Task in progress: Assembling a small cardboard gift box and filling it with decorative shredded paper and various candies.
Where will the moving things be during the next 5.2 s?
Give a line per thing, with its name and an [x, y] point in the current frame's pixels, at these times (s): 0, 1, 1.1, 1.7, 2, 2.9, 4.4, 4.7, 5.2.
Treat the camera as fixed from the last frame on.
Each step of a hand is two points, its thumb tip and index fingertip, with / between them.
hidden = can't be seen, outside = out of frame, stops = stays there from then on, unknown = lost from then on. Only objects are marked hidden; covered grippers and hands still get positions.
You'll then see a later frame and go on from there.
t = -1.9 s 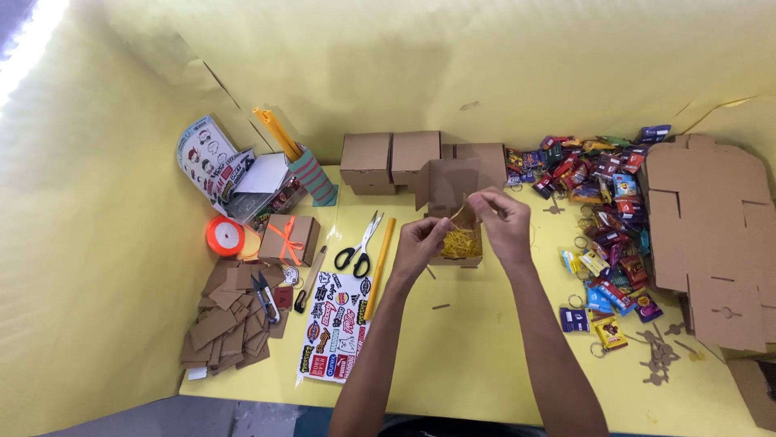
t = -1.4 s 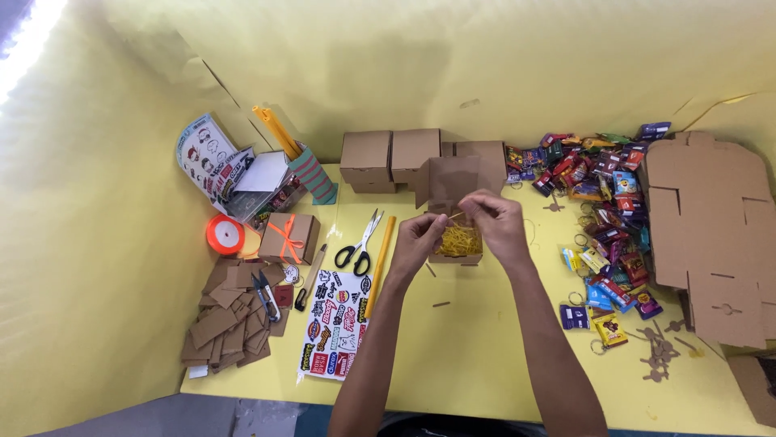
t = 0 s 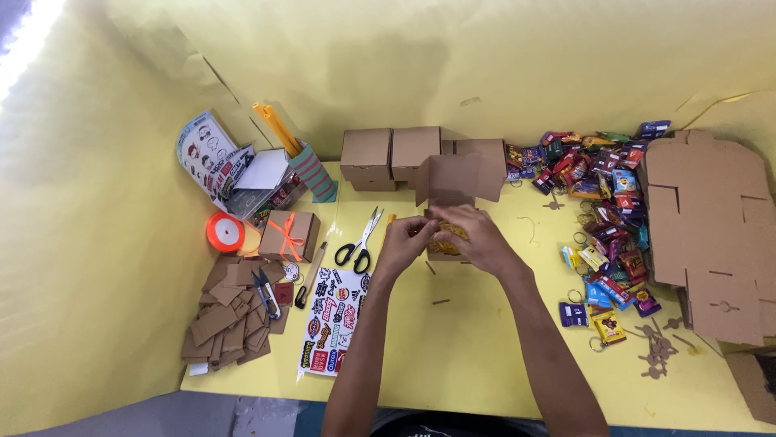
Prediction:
left hand: [437, 224]/[441, 229] [435, 231]/[438, 237] [433, 233]/[436, 239] [421, 231]/[425, 233] [434, 231]/[441, 232] [429, 230]/[434, 233] [419, 226]/[423, 226] [432, 232]/[436, 231] [429, 233]/[432, 234]
right hand: [436, 230]/[431, 209] [440, 228]/[434, 226] [442, 223]/[437, 222] [476, 201]/[467, 194] [440, 230]/[432, 227] [449, 222]/[441, 224] [454, 227]/[445, 224] [446, 229]/[447, 199] [433, 232]/[428, 225]

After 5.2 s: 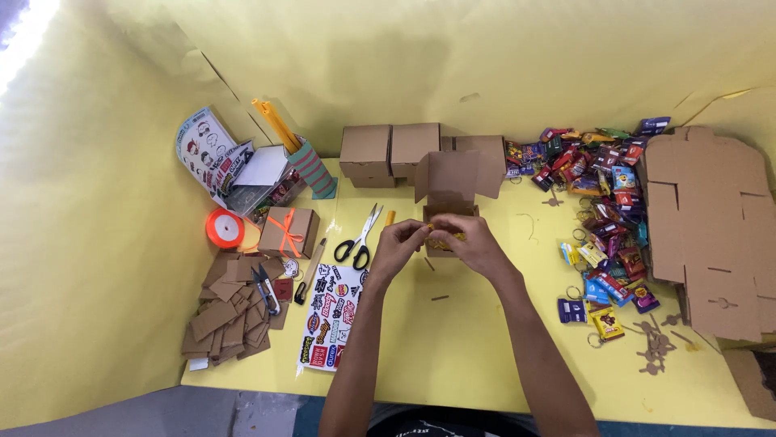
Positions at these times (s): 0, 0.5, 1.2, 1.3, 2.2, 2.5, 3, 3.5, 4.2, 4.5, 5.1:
yellow shredded paper strands: [432, 227] [436, 220] [434, 224] [434, 224] [434, 229] [439, 225] [444, 223] [438, 229] [448, 223] [444, 219] [446, 232]
left hand: [428, 230]/[431, 231] [432, 220]/[432, 200] [433, 223]/[437, 226] [433, 226]/[438, 228] [434, 229]/[438, 238] [432, 232]/[437, 233] [433, 228]/[438, 233] [431, 232]/[434, 241] [450, 227]/[456, 227] [431, 229]/[443, 237] [442, 236]/[448, 249]
right hand: [432, 229]/[427, 222] [440, 222]/[433, 220] [435, 227]/[425, 221] [438, 226]/[428, 224] [435, 232]/[428, 227] [448, 220]/[442, 223] [455, 216]/[448, 216] [444, 229]/[439, 231] [451, 213]/[446, 217] [466, 206]/[461, 201] [446, 230]/[441, 234]

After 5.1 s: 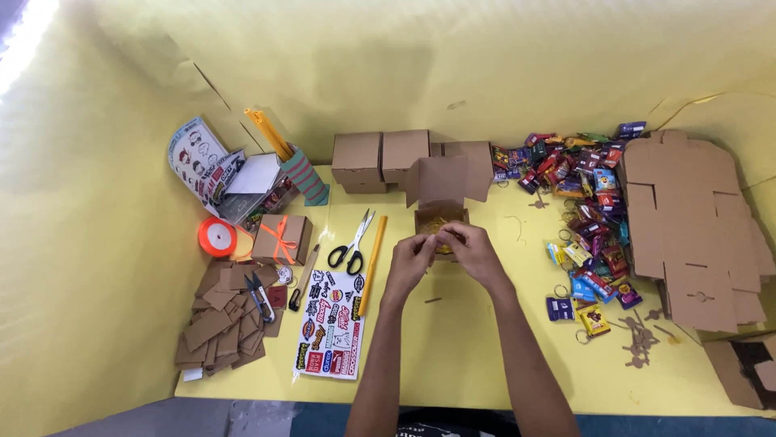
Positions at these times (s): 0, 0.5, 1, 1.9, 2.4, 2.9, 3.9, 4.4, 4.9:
left hand: [434, 238]/[440, 250] [427, 234]/[432, 237] [435, 231]/[434, 234] [425, 232]/[431, 237] [427, 230]/[430, 242] [432, 236]/[432, 232] stops
right hand: [438, 233]/[433, 236] [460, 221]/[456, 217] [443, 233]/[437, 234] [436, 238]/[428, 234] [433, 238]/[423, 237] [438, 233]/[431, 233] [443, 225]/[437, 213] [449, 224]/[444, 228] [438, 235]/[429, 228]

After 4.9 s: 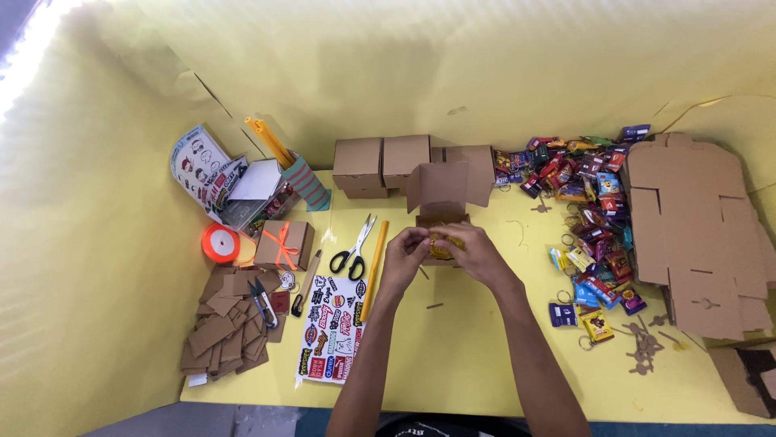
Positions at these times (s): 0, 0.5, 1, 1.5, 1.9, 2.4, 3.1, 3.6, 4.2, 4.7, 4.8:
left hand: [430, 242]/[429, 231] [430, 236]/[435, 230] [423, 235]/[427, 236] [422, 234]/[425, 235] [404, 229]/[407, 230] [427, 241]/[430, 241] [425, 243]/[429, 245] [390, 228]/[398, 235] [407, 240]/[406, 227] [418, 250]/[418, 251] [421, 247]/[420, 248]
right hand: [437, 240]/[428, 233] [434, 231]/[433, 233] [443, 228]/[435, 225] [437, 237]/[429, 234] [440, 235]/[432, 232] [442, 229]/[437, 228] [451, 221]/[447, 219] [450, 225]/[445, 222] [469, 232]/[464, 225] [462, 242]/[466, 224] [462, 240]/[466, 226]

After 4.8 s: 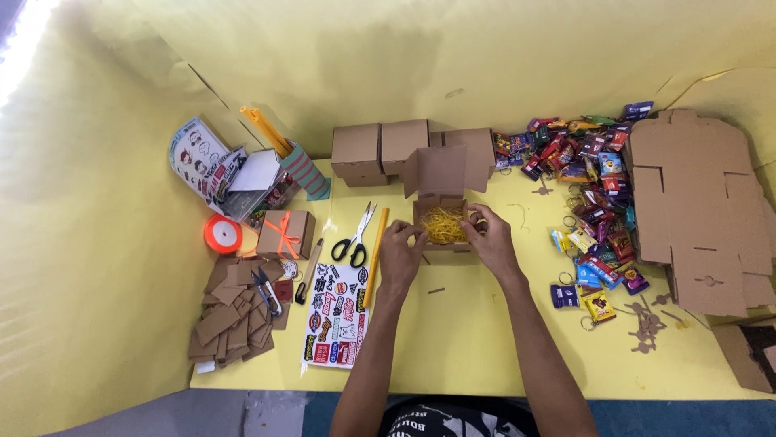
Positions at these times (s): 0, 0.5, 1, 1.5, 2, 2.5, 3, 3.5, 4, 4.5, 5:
yellow shredded paper strands: [443, 225] [443, 225] [441, 224] [447, 213] [450, 214] [461, 216] stops
red and pink candy keychain: hidden hidden hidden hidden hidden hidden [595, 187] [582, 181] [482, 188] [424, 208] [422, 219]
left hand: [424, 232]/[422, 233] [427, 233]/[422, 216] [445, 245]/[414, 213] [440, 237]/[416, 212] [433, 242]/[400, 210] [524, 209]/[536, 198] [585, 223]/[593, 225] [567, 195]/[570, 196] [445, 187]/[449, 180] [409, 221]/[406, 211] [414, 221]/[414, 213]
right hand: [464, 224]/[468, 209] [476, 220]/[472, 217] [470, 225]/[466, 223] [463, 229]/[471, 213] [469, 224]/[476, 208] [565, 186]/[557, 177] [605, 181]/[597, 175] [598, 179]/[592, 175] [483, 193]/[487, 180] [427, 215]/[432, 207] [428, 219]/[429, 212]

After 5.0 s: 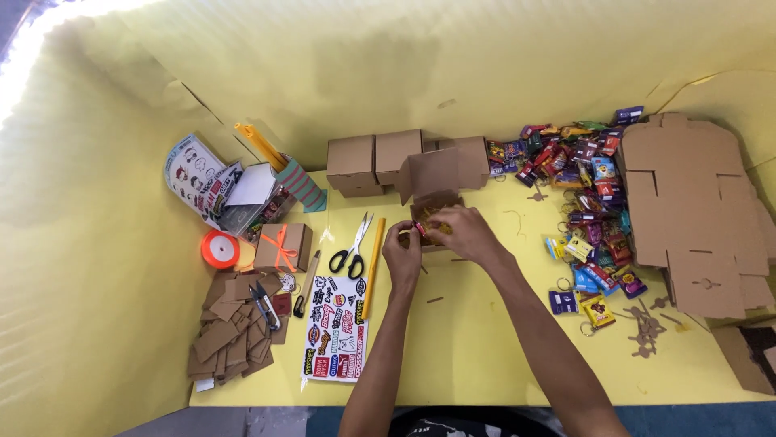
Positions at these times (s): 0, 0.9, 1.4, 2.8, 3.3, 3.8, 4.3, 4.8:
red and pink candy keychain: [421, 228] [427, 227] [427, 230] [440, 222] stops
dark purple candy keychain: hidden hidden hidden [592, 200] [530, 193] [428, 227] [425, 231] [429, 235]
left hand: [413, 230]/[412, 223] [412, 230]/[413, 227] [413, 231]/[414, 227] [584, 227]/[587, 223] [516, 197]/[518, 191] [406, 221]/[404, 212] [416, 230]/[412, 220] [413, 227]/[409, 216]
right hand: [427, 229]/[427, 222] [432, 220]/[428, 218] [435, 229]/[432, 224] [605, 182]/[597, 176] [521, 204]/[523, 180] [435, 234]/[432, 226] [429, 247]/[427, 241] [431, 234]/[422, 232]

